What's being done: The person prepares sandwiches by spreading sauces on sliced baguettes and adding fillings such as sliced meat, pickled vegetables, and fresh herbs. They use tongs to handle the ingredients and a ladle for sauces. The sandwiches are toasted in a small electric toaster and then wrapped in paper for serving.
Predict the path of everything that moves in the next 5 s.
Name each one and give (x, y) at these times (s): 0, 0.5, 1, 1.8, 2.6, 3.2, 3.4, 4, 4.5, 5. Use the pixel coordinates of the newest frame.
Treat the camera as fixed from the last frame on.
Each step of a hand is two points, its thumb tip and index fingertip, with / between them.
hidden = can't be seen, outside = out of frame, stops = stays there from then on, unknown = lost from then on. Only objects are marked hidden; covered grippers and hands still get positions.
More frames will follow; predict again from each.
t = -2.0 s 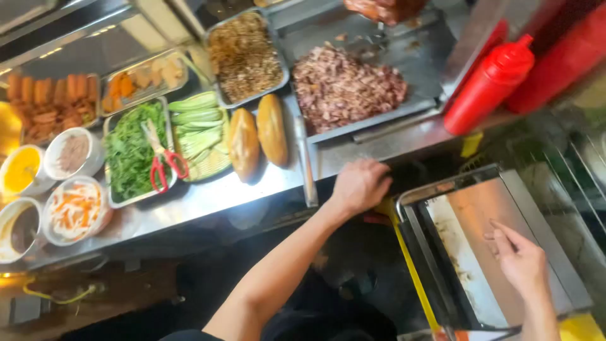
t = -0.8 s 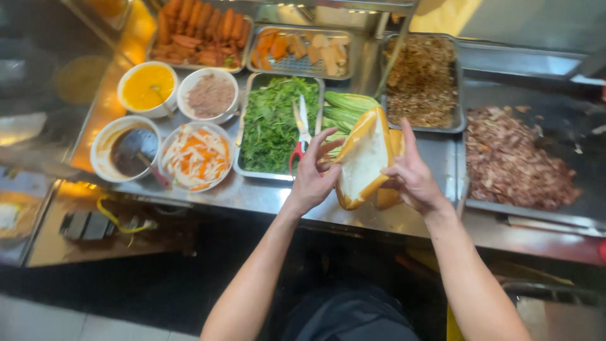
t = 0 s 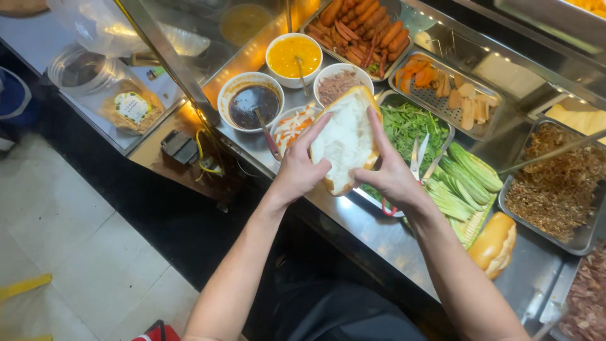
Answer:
split baguette roll: (345, 140) (247, 80) (211, 62) (220, 65) (243, 50) (248, 47) (238, 46) (249, 57) (259, 63) (264, 63)
metal spoon: (301, 75) (295, 69) (288, 64) (278, 58) (261, 46) (248, 28) (215, 48) outside stops
metal fork: hidden (340, 104) (340, 104) (340, 104) (340, 104) (340, 104) (340, 104) (339, 99) (330, 98) (342, 95)
left hand: (322, 164)/(330, 114) (233, 101)/(246, 89) (227, 97)/(205, 63) (232, 103)/(209, 62) (251, 95)/(235, 42) (254, 98)/(240, 42) (244, 100)/(230, 42) (256, 99)/(238, 56) (267, 103)/(250, 60) (268, 103)/(256, 57)
right hand: (355, 174)/(371, 103) (258, 109)/(282, 56) (270, 79)/(284, 60) (288, 65)/(286, 66) (286, 81)/(278, 72) (290, 70)/(280, 62) (281, 115)/(272, 108) (333, 116)/(342, 96) (330, 108)/(330, 114) (353, 99)/(344, 102)

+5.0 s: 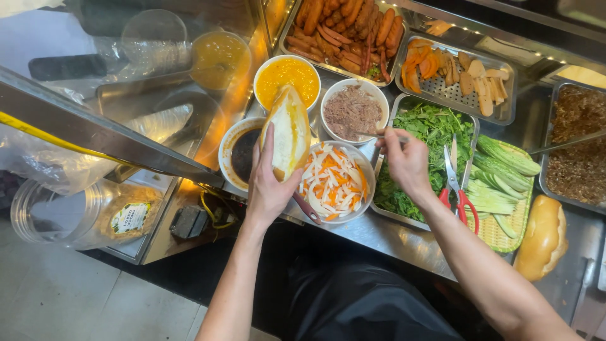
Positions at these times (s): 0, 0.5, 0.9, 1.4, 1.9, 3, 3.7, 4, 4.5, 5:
split baguette roll: (287, 133) (307, 118) (318, 114) (299, 105) (307, 106) (474, 197) (588, 266) (570, 255) (547, 245) (562, 262)
metal fork: (379, 135) (334, 126) (379, 97) (324, 174) (378, 114) (468, 179) hidden hidden hidden hidden
left hand: (301, 172)/(269, 122) (314, 162)/(289, 97) (316, 171)/(309, 109) (303, 166)/(279, 97) (303, 170)/(301, 112) (500, 259)/(511, 206) outside outside/(599, 256) (576, 304)/(556, 241) (597, 321)/(582, 258)
right hand: (388, 133)/(376, 137) (354, 154)/(344, 145) (397, 90)/(389, 91) (351, 203)/(339, 197) (404, 110)/(392, 117) outside outside outside outside outside

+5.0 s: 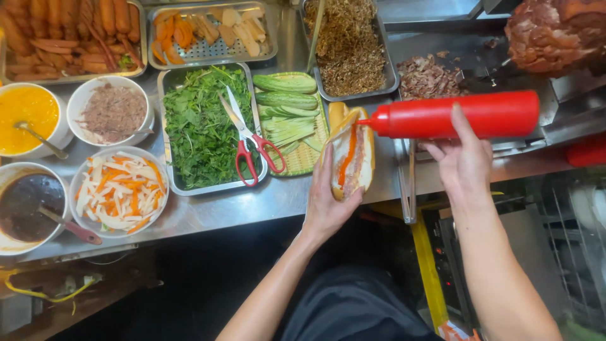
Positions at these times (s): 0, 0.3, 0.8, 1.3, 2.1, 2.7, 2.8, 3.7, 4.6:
split baguette roll: (350, 153) (372, 150) (378, 141) stops
split baguette roll: (337, 116) (337, 116) (345, 133) (352, 151) (262, 165) (210, 146) (197, 147) outside outside
metal spoon: (42, 140) (42, 140) (42, 140) (42, 140) (42, 140) (42, 140) (42, 140) hidden (6, 117)
red squeeze bottle: (453, 116) (495, 150) (551, 155) (541, 159) (541, 159) hidden hidden hidden hidden
left hand: (360, 191)/(327, 145) (386, 189)/(368, 135) (364, 148)/(342, 127) (365, 161)/(335, 127) (256, 192)/(241, 152) (187, 174)/(187, 137) (190, 184)/(167, 137) outside outside
right hand: (454, 113)/(461, 105) (540, 152)/(504, 151) (580, 154)/(505, 167) (440, 149)/(433, 131) (257, 184)/(273, 114) (226, 147)/(198, 127) (207, 161)/(181, 113) outside (10, 122)/(4, 120)

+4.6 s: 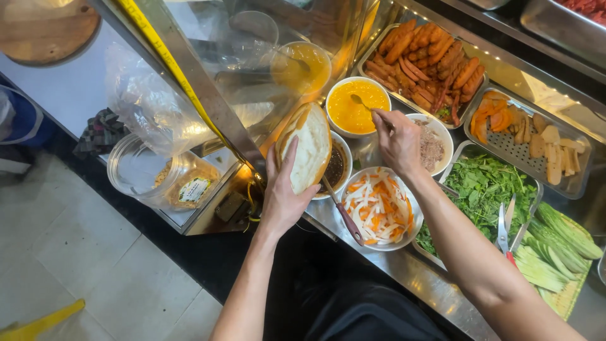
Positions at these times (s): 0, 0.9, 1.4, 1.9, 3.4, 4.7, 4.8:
split baguette roll: (306, 149) (318, 142) (332, 135) (326, 124) (345, 153) (383, 142) (387, 145)
metal spoon: (369, 108) (373, 131) (380, 148) (346, 195) hidden hidden hidden
metal fork: hidden hidden hidden hidden (433, 162) (458, 153) (473, 135)
left hand: (319, 189)/(294, 136) (328, 183)/(313, 127) (332, 183)/(333, 124) (319, 174)/(327, 120) (353, 198)/(336, 137) (368, 194)/(390, 130) (368, 196)/(393, 132)
right hand: (375, 117)/(372, 112) (394, 132)/(387, 129) (389, 153)/(382, 156) (370, 218)/(358, 213) (421, 158)/(410, 162) (461, 149)/(453, 148) (475, 128)/(463, 126)

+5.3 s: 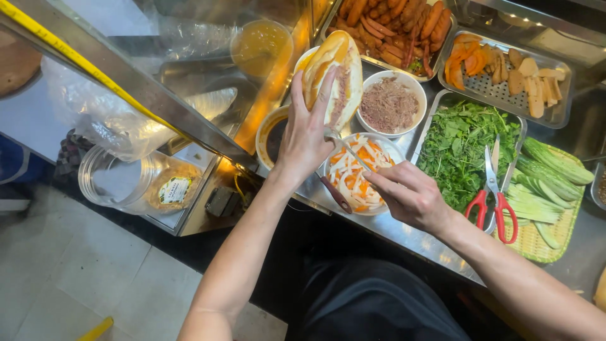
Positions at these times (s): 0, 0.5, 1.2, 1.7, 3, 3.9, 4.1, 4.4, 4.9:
split baguette roll: (333, 84) (341, 92) (322, 94) (350, 94) outside outside outside outside outside
metal fork: (352, 152) (404, 96) (379, 102) (406, 134) (396, 137) stops
left hand: (331, 139)/(332, 70) (332, 152)/(343, 91) (329, 150)/(304, 70) (355, 158)/(331, 77) outside outside outside outside outside
right hand: (373, 181)/(362, 176) (429, 88)/(417, 96) (406, 133)/(393, 127) (407, 146)/(407, 137) outside outside outside outside outside

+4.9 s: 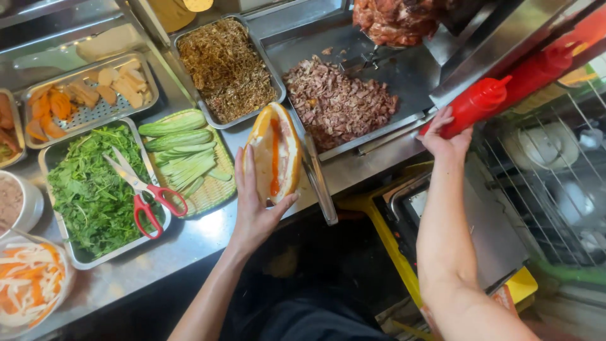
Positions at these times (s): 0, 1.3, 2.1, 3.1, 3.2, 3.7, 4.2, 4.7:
split baguette roll: (276, 153) outside (13, 253) (18, 265) (35, 256) (66, 242) (71, 239) (62, 242)
red squeeze bottle: (466, 108) hidden hidden hidden hidden (351, 179) (351, 179) hidden
metal tongs: (318, 178) (126, 232) (111, 256) (154, 176) (203, 175) (216, 180) (226, 176) (173, 211)
bunch of green herbs: hidden hidden outside (27, 266) (42, 259) (73, 246) (76, 245) (67, 246)
cucumber slice: hidden hidden hidden hidden hidden hidden (181, 188) (110, 228)
left hand: (296, 198)/(246, 145) outside (80, 259)/outside (70, 276)/outside (82, 271)/outside (110, 263)/(23, 250) (106, 262)/(32, 245) (111, 261)/(30, 249)
right hand: (476, 116)/(431, 118) (126, 255)/(118, 240) (111, 287)/(97, 257) (153, 210)/(151, 178) (200, 194)/(204, 169) (224, 193)/(214, 183) (235, 194)/(227, 174) (172, 240)/(179, 212)

